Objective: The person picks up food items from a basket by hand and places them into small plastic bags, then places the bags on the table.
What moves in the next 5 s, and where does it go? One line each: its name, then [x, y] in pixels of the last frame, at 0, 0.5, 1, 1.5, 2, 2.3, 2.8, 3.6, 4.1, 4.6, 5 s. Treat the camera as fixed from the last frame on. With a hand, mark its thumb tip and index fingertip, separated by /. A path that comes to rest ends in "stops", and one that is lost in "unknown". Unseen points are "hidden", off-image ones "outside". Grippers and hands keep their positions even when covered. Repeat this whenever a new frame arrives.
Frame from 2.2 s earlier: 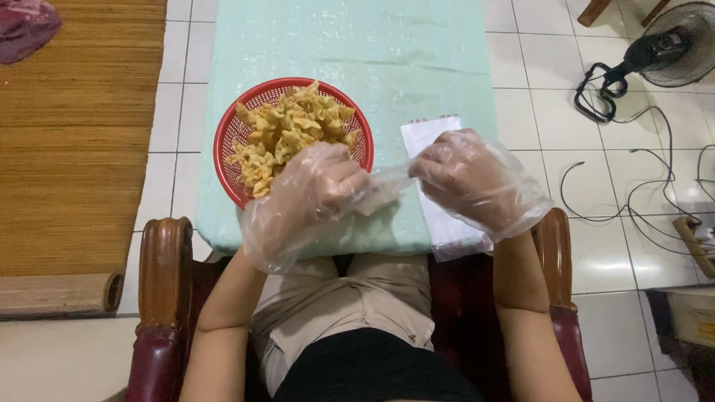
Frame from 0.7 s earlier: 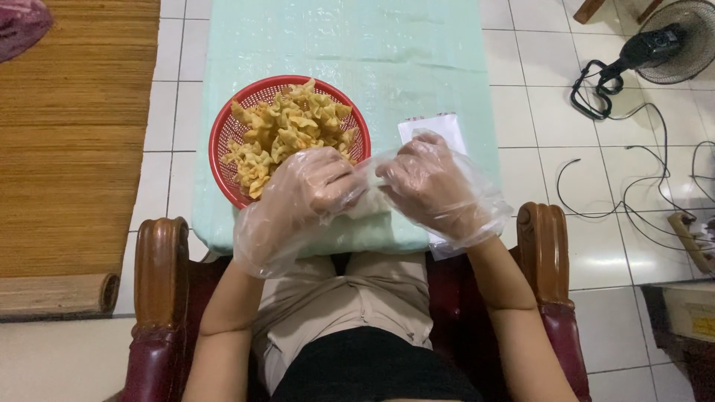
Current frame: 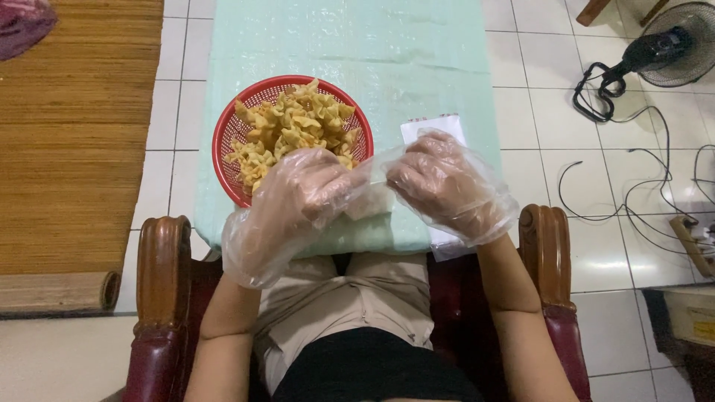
clear plastic bag with fried snacks: [372, 189] [378, 191] [380, 191] [381, 193] [379, 191] [380, 193] [381, 199] [397, 206] [397, 213] [393, 207] [383, 208]
left hand: [354, 198]/[368, 173] [376, 212]/[376, 191] [382, 206]/[368, 198] [392, 223]/[371, 205] [383, 210]/[378, 188] [379, 215]/[384, 188] [375, 231]/[368, 201] [377, 252]/[378, 243] [370, 232]/[383, 222] [351, 218]/[362, 207] [368, 215]/[364, 188]
right hand: [383, 176]/[392, 177] [389, 185]/[385, 186] [392, 193]/[384, 189] [387, 195]/[396, 194] [391, 203]/[392, 205] [384, 203]/[395, 206] [408, 209]/[411, 203] [421, 192]/[417, 185] [430, 200]/[435, 197] [437, 205]/[441, 207] [436, 198]/[441, 201]

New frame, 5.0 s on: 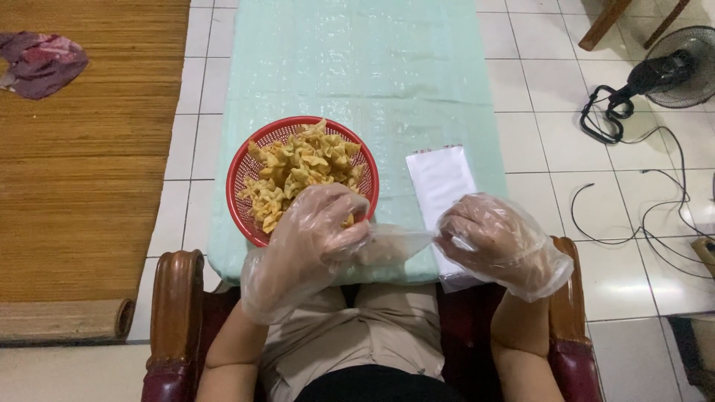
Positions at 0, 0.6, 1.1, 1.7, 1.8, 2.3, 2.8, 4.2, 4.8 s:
clear plastic bag with fried snacks: [389, 245] [392, 244] [389, 249] [399, 247] [399, 249] [400, 250] [391, 254] [399, 256] [398, 260]
left hand: [374, 252]/[369, 225] [376, 260]/[376, 241] [373, 256]/[368, 243] [390, 259]/[394, 220] [390, 250]/[389, 228] [378, 235]/[375, 226] [381, 259]/[372, 242] [387, 244]/[384, 251] [387, 249]/[380, 254]
right hand: [440, 233]/[445, 236] [424, 257]/[406, 202] [425, 238]/[427, 233] [434, 232]/[437, 234] [436, 233]/[437, 237] [447, 230]/[450, 232] [429, 241]/[426, 248] [432, 251]/[420, 252] [429, 256]/[435, 257]

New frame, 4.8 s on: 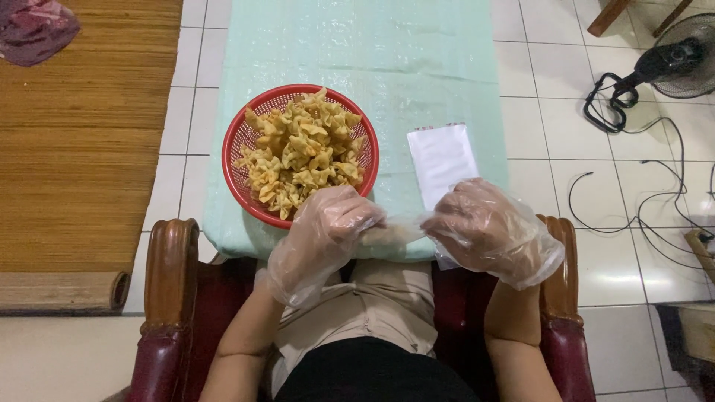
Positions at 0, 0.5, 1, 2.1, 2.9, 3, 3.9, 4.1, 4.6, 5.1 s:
left hand: [386, 218]/[379, 224] [386, 207]/[376, 220] [380, 203]/[383, 210] [384, 236]/[381, 224] [381, 236]/[387, 239] [377, 240]/[382, 242] [369, 214]/[361, 213] [366, 210]/[370, 212] [373, 220]/[372, 216] [379, 234]/[375, 232]
right hand: [428, 230]/[434, 231] [441, 219]/[452, 220] [417, 239]/[416, 189] [419, 224]/[428, 207] [425, 218]/[425, 216] [428, 216]/[430, 209] [441, 204]/[446, 209] [445, 205]/[448, 197] [425, 223]/[426, 220] [413, 233]/[411, 231]

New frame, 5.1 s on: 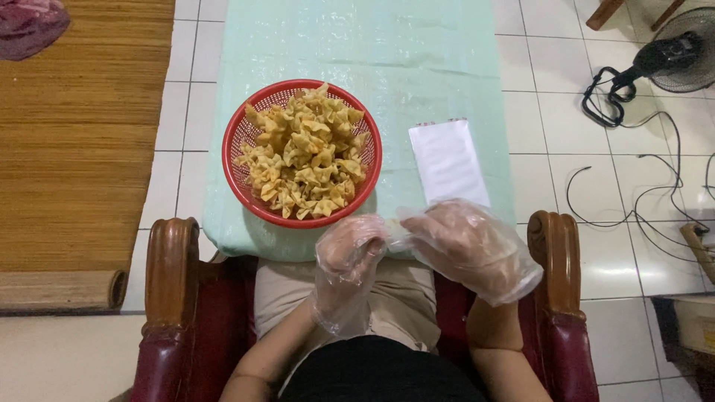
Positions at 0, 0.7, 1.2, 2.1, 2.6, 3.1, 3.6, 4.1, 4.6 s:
clear plastic bag with fried snacks: [393, 233] [398, 230] [398, 225] [388, 210] [388, 200] [411, 209] [415, 143] [411, 141] [411, 131]
left hand: [386, 233]/[381, 230] [390, 234]/[383, 230] [407, 250]/[391, 204] [381, 221]/[375, 197] [371, 219]/[378, 205] [412, 257]/[397, 237] [412, 221]/[403, 193] [407, 219]/[387, 191] [395, 217]/[377, 180]
right hand: [419, 231]/[417, 230] [421, 213]/[417, 228] [407, 206]/[414, 217] [445, 184]/[417, 190] [410, 234]/[437, 163] [396, 234]/[399, 208] [414, 225]/[419, 204] [416, 193]/[419, 164] [434, 171]/[422, 167]

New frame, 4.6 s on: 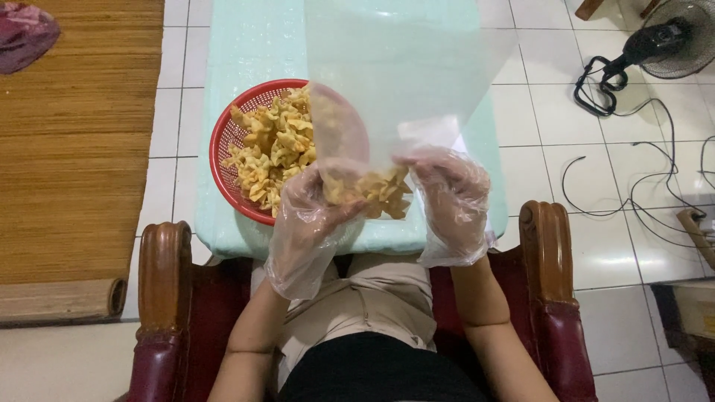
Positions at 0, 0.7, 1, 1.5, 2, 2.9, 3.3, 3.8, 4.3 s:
clear plastic bag with fried snacks: [391, 125] [391, 122] [391, 132] [385, 122] [387, 111] [375, 111] [347, 105] [331, 110] [332, 114]
left hand: [380, 211]/[360, 176] [381, 208]/[358, 174] [400, 211]/[375, 197] [382, 209]/[357, 177] [367, 175]/[362, 162] [355, 144]/[352, 141] [317, 134]/[316, 134] [306, 143]/[268, 124] [308, 144]/[297, 139]
right hand: [415, 164]/[404, 160] [426, 166]/[399, 160] [439, 166]/[404, 167] [439, 154]/[406, 155] [441, 142]/[416, 151] [424, 137]/[408, 141] [402, 130]/[395, 136] [381, 124]/[388, 126] [379, 129]/[395, 130]

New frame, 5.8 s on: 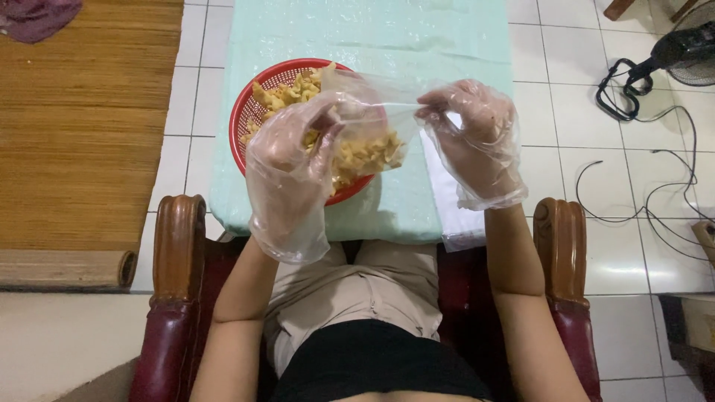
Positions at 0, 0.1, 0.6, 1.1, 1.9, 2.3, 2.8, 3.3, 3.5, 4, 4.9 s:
clear plastic bag with fried snacks: [371, 125] [374, 126] [370, 132] [372, 132] [365, 123] [360, 124] [353, 119] [353, 117] stops
left hand: [347, 123]/[336, 104] [352, 125]/[342, 106] [339, 113]/[324, 88] [326, 106]/[336, 102] [325, 86]/[326, 87] [323, 80]/[325, 85] [361, 120]/[352, 100] [339, 97]/[342, 91] [337, 95]/[341, 91] [338, 93]/[343, 86] [341, 100]/[340, 104]
right hand: [423, 104]/[419, 100] [423, 103]/[419, 98] [417, 105]/[414, 107] [420, 99]/[421, 96] [397, 115]/[403, 77] [378, 111]/[377, 109] [378, 101]/[381, 106] [378, 97]/[377, 97] [388, 92]/[377, 88] [387, 115]/[386, 106] [390, 105]/[397, 100]

